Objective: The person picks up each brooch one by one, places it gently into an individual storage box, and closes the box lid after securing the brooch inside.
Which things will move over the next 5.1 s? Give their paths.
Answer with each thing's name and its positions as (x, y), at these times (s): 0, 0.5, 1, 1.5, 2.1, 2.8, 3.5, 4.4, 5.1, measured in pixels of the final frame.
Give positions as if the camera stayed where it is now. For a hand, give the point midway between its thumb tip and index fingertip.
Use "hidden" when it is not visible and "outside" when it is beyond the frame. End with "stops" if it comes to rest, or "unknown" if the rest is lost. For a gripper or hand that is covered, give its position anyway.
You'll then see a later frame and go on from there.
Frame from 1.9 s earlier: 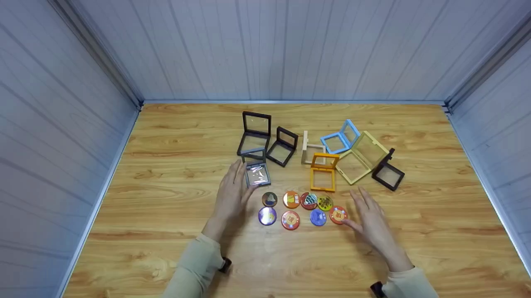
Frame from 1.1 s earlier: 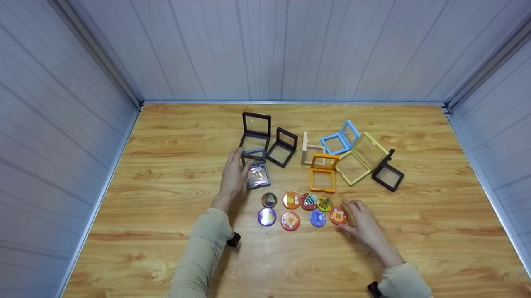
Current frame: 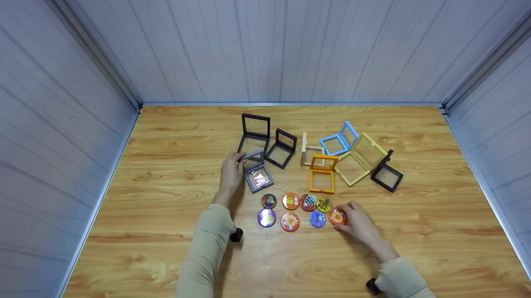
small gray display box: (256, 173) (256, 175) (253, 181) (252, 182) (252, 184) stops
red-orange round brooch: (337, 217) (338, 217) (331, 214) (311, 208) (290, 200) (270, 193) (258, 186) (253, 187) (252, 187)
left hand: (243, 155) (240, 159) (236, 165) (235, 169) stops
right hand: (333, 216) (333, 216) (326, 214) (308, 207) (286, 200) (266, 191) (255, 186) (249, 186) (249, 187)

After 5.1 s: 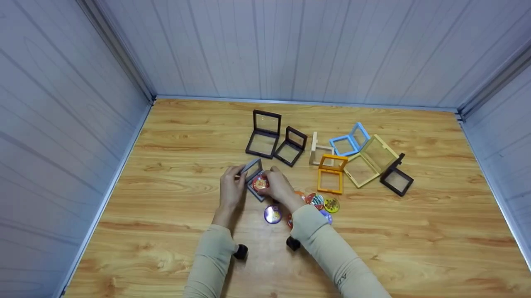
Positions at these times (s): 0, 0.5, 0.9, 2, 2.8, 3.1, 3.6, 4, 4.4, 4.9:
left hand: (243, 168) (243, 168) (243, 168) (245, 171) (254, 178) (257, 181) (259, 184) (260, 185) (260, 188) (263, 192)
right hand: (257, 184) (261, 179) (270, 177) (272, 183) stops

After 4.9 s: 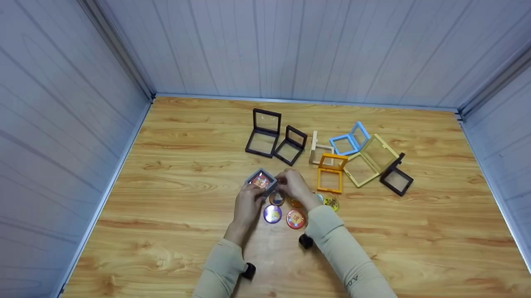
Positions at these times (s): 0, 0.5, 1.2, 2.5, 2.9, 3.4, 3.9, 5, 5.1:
small gray display box: (261, 182) (262, 182) (259, 182) (226, 174) (217, 168) (212, 164) (208, 161) (197, 160) (197, 160)
red-orange round brooch: (261, 182) (261, 182) (259, 181) (226, 173) (217, 167) (212, 163) (208, 161) (197, 159) (197, 159)
left hand: (262, 191) (262, 194) (258, 191) (220, 179) (211, 175) (204, 172) (199, 168) (188, 166) (189, 165)
right hand: (272, 182) (271, 183) (275, 182) (296, 188) (304, 195) (314, 208) (320, 215) stops

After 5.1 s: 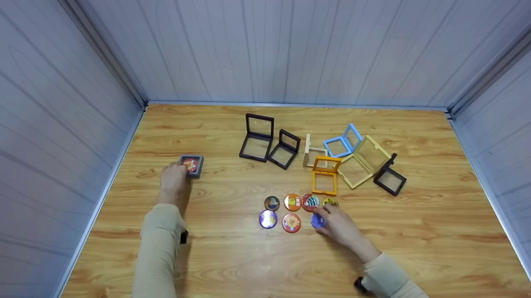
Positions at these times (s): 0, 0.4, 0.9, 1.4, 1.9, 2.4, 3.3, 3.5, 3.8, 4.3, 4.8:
blue round brooch: (319, 221) (319, 222) (320, 224) (320, 229) (319, 231) (324, 232) (332, 231) stops
left hand: (183, 172) (193, 166) (211, 151) (234, 137) (247, 124) (257, 123) (266, 125) (265, 125) (263, 121) (259, 123) (254, 128)
right hand: (312, 219) (313, 220) (314, 222) (314, 228) (314, 230) (319, 231) (326, 230) stops

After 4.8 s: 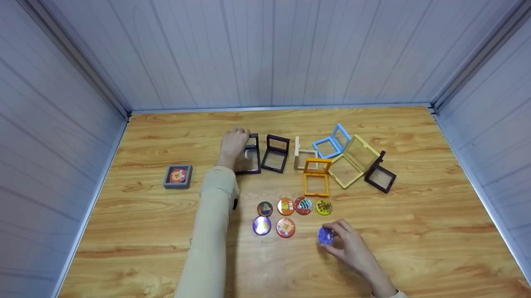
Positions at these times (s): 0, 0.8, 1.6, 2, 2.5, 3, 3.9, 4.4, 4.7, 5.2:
large black display box: (246, 154) (243, 167) (247, 175) (249, 179) stops
blue round brooch: (326, 236) (318, 232) (304, 217) (293, 204) (277, 189) (265, 185) (255, 186) stops
left hand: (242, 133) (239, 145) (237, 153) (238, 158) (241, 161) (241, 161) (241, 161) (242, 161) (242, 160) (234, 161)
right hand: (320, 236) (313, 230) (297, 216) (286, 202) (272, 188) (259, 183) (251, 184) (250, 184) (250, 184) (262, 180)

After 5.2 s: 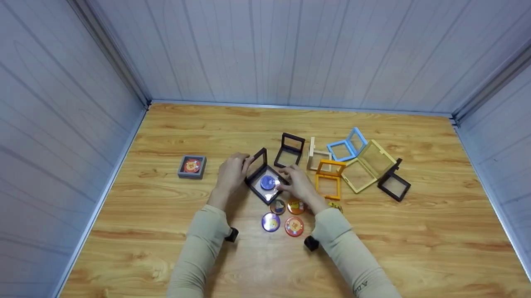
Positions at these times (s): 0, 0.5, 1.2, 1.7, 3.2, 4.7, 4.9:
large black display box: (264, 177) (265, 178) (265, 179) (266, 181) (265, 180) (248, 177) (244, 176)
blue round brooch: (268, 182) (268, 182) (268, 182) (268, 182) (268, 182) (248, 176) (245, 175)
left hand: (248, 156) (243, 162) (248, 166) (257, 178) (262, 194) (239, 187) (235, 187)
right hand: (275, 177) (282, 182) (280, 184) (279, 184) (281, 183) (306, 206) (307, 207)

